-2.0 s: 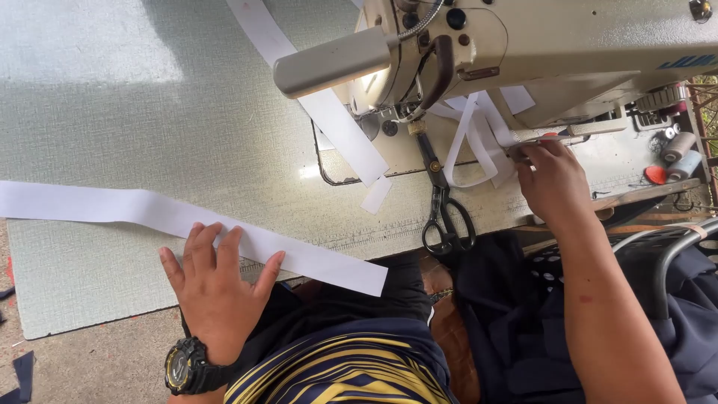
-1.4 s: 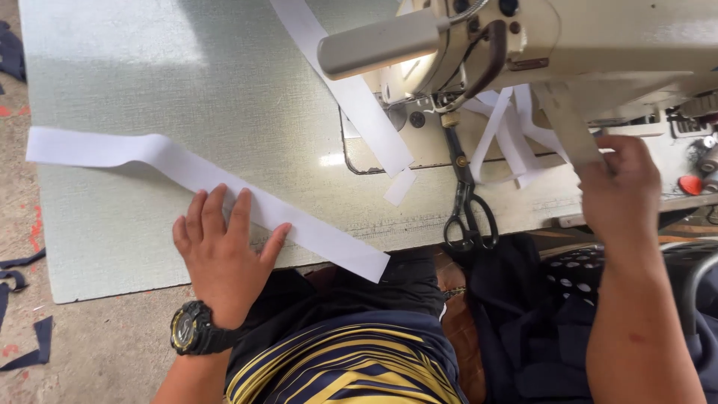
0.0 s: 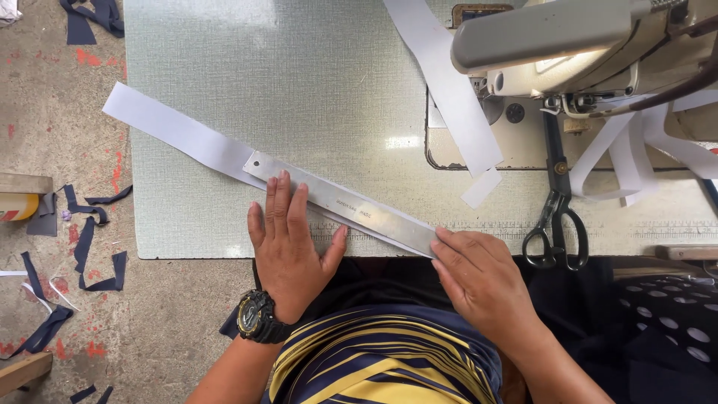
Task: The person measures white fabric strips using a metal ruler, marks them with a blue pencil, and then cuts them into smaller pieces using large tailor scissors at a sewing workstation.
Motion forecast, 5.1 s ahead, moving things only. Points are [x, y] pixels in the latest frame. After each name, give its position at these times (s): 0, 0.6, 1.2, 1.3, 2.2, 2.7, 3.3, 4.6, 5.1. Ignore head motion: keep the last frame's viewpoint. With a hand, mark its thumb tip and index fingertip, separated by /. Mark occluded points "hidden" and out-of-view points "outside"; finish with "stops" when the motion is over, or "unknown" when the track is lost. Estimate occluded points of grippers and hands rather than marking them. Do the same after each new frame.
long white fabric strip: [238, 160] [275, 187] [267, 179] [261, 185] [261, 178] [283, 181] [292, 177] [296, 179] [288, 184]
metal ruler: [348, 208] [361, 196] [354, 197] [352, 203] [384, 223] [394, 225] [412, 229] [408, 227] [397, 229]
left hand: [346, 228]/[305, 187] [361, 244]/[348, 215] [365, 246]/[332, 213] [365, 244]/[344, 209] [313, 216]/[264, 177] [349, 239]/[338, 216] [354, 236]/[332, 201] [372, 256]/[341, 209] [365, 248]/[353, 216]
right hand: [433, 261]/[431, 243] [434, 250]/[440, 243] [432, 239]/[434, 228] [432, 240]/[431, 230] [474, 264]/[473, 248] [489, 265]/[486, 253] [508, 266]/[506, 258] [506, 265]/[502, 255] outside

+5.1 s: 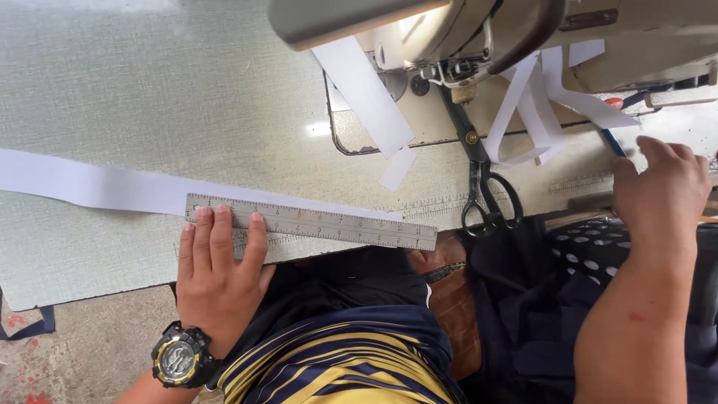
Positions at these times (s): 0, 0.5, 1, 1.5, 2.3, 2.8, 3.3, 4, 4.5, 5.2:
long white fabric strip: [171, 194] [148, 191] [150, 191] [165, 191] [176, 187] [183, 187] [184, 189] [185, 188] [171, 194] [133, 193]
metal ruler: [312, 223] [297, 223] [297, 221] [308, 220] [311, 219] [322, 221] [331, 225] [334, 226] [332, 224] [291, 229]
blue pencil: [611, 143] [524, 173] [361, 230] [410, 240] [426, 245] [438, 247] [446, 249] [451, 251] [444, 252] [262, 244]
left hand: [281, 249]/[257, 218] [246, 240]/[242, 218] [255, 237]/[245, 217] [264, 261]/[251, 215] [271, 259]/[250, 206] [270, 255]/[250, 207] [268, 257]/[250, 210] [269, 260]/[254, 209] [264, 255]/[254, 213] [236, 242]/[232, 216]

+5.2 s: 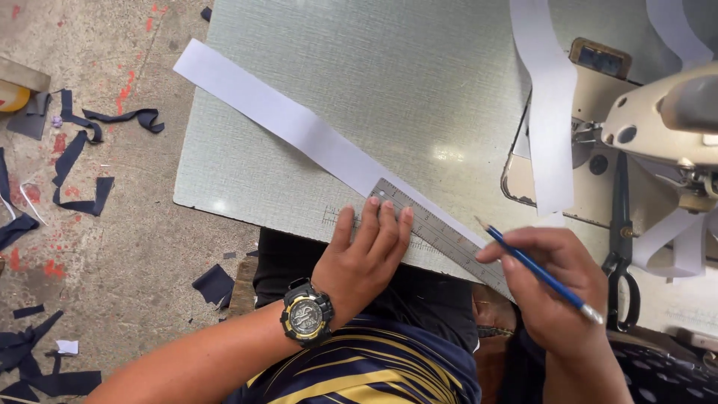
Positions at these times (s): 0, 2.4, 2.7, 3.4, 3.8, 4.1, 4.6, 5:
long white fabric strip: [334, 155] hidden [327, 150] [348, 141] [341, 151] [330, 148] stops
metal ruler: [458, 247] hidden [417, 232] [442, 219] [441, 239] [435, 236] stops
blue pencil: [538, 270] [465, 178] [464, 179] [463, 152] [421, 144] [385, 148] [381, 147] [393, 137]
right hand: [505, 258]/[509, 240] [453, 189]/[447, 188] [453, 188]/[447, 186] [449, 164]/[448, 159] [407, 153]/[405, 151] [374, 158]/[377, 159] [371, 159]/[375, 162] [380, 150]/[388, 152]

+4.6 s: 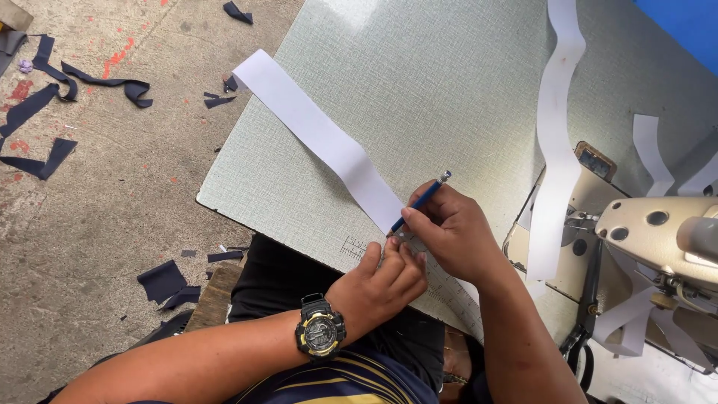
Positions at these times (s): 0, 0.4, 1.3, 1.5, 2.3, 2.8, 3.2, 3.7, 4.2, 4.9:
long white fabric strip: [367, 187] [368, 188] [373, 196] [375, 198] [391, 247] [372, 234] stops
metal ruler: [451, 292] [452, 292] [455, 298] [452, 297] [405, 272] [382, 282] [380, 278] [381, 276] [380, 276] [381, 282]
blue pencil: [420, 202] [431, 194] [494, 339] [493, 347] [402, 354] [425, 362] [443, 280] [434, 270] [423, 267] [416, 377]
left hand: [411, 267]/[419, 257] [408, 263]/[420, 257] [394, 308]/[422, 264] [412, 325]/[422, 253] [386, 269]/[395, 252] [392, 282]/[394, 236] stops
right hand: [407, 211]/[410, 214] [417, 204]/[423, 207] [486, 346]/[496, 321] [485, 356]/[502, 325] [396, 358]/[420, 309] [420, 349]/[421, 312] [436, 274]/[442, 241] [434, 265]/[430, 245] [425, 264]/[417, 251] [403, 371]/[398, 351]

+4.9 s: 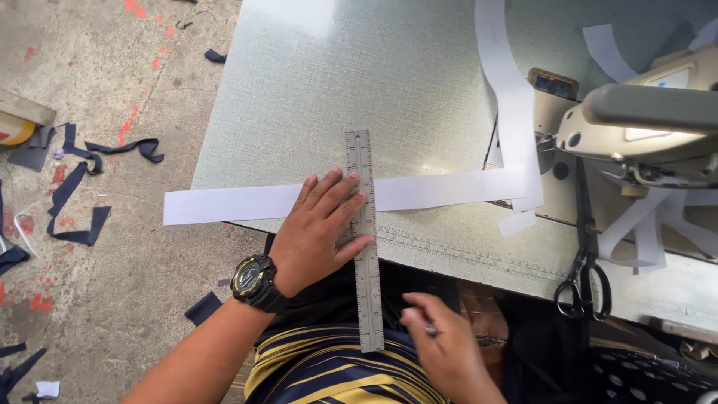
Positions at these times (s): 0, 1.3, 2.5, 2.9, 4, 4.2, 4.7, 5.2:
long white fabric strip: [342, 196] [347, 194] [351, 194] [356, 194] [356, 202] stops
metal ruler: [366, 241] [641, 262] [636, 227] stops
blue pencil: [426, 325] [668, 348] [637, 262] [641, 279] stops
large black tailor scissors: [587, 244] [587, 244] [587, 244] [596, 249] [416, 284] stops
left hand: [372, 238]/[366, 195] [360, 233]/[365, 198] [363, 231]/[367, 198] [365, 233]/[367, 196] [354, 218]/[356, 203] stops
right hand: [406, 318]/[401, 303] [674, 334]/[666, 326] [639, 251]/[667, 248] [583, 298]/[603, 270] [400, 349]/[417, 302] stops

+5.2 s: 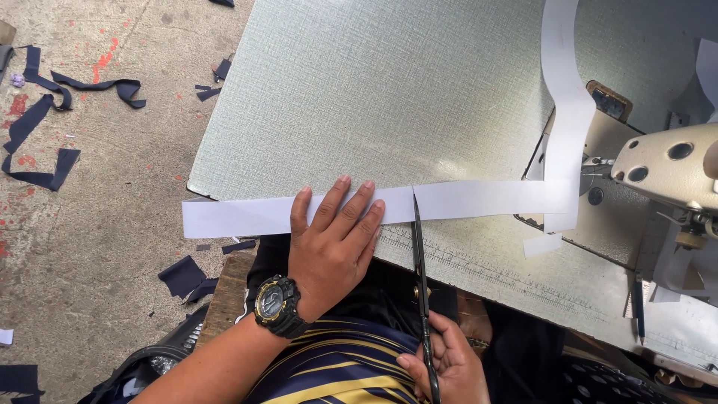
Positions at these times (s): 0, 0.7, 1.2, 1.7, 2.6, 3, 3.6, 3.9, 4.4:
long white fabric strip: [386, 205] [382, 208] [301, 216] [364, 226] [382, 271] [418, 300] [449, 315] [460, 325] [464, 327]
short white fabric offcut: hidden hidden [494, 202] [494, 202] [502, 235] hidden hidden hidden hidden
large black tailor scissors: [422, 292] [424, 288] [462, 311] [596, 292] [626, 285] stops
left hand: [378, 221]/[383, 207] [378, 222]/[382, 209] [359, 222]/[350, 179] [365, 236]/[349, 242] [384, 234]/[409, 248] [451, 269]/[459, 262] [494, 311]/[514, 314] [506, 325]/[532, 330] [505, 326]/[539, 332]
right hand: [399, 359]/[421, 312] [400, 348]/[420, 304] [432, 378]/[471, 328] [553, 325]/[599, 297] [513, 297]/[506, 278] [425, 341]/[422, 356] [439, 349]/[438, 310] [442, 352]/[445, 317] [445, 357]/[457, 324]

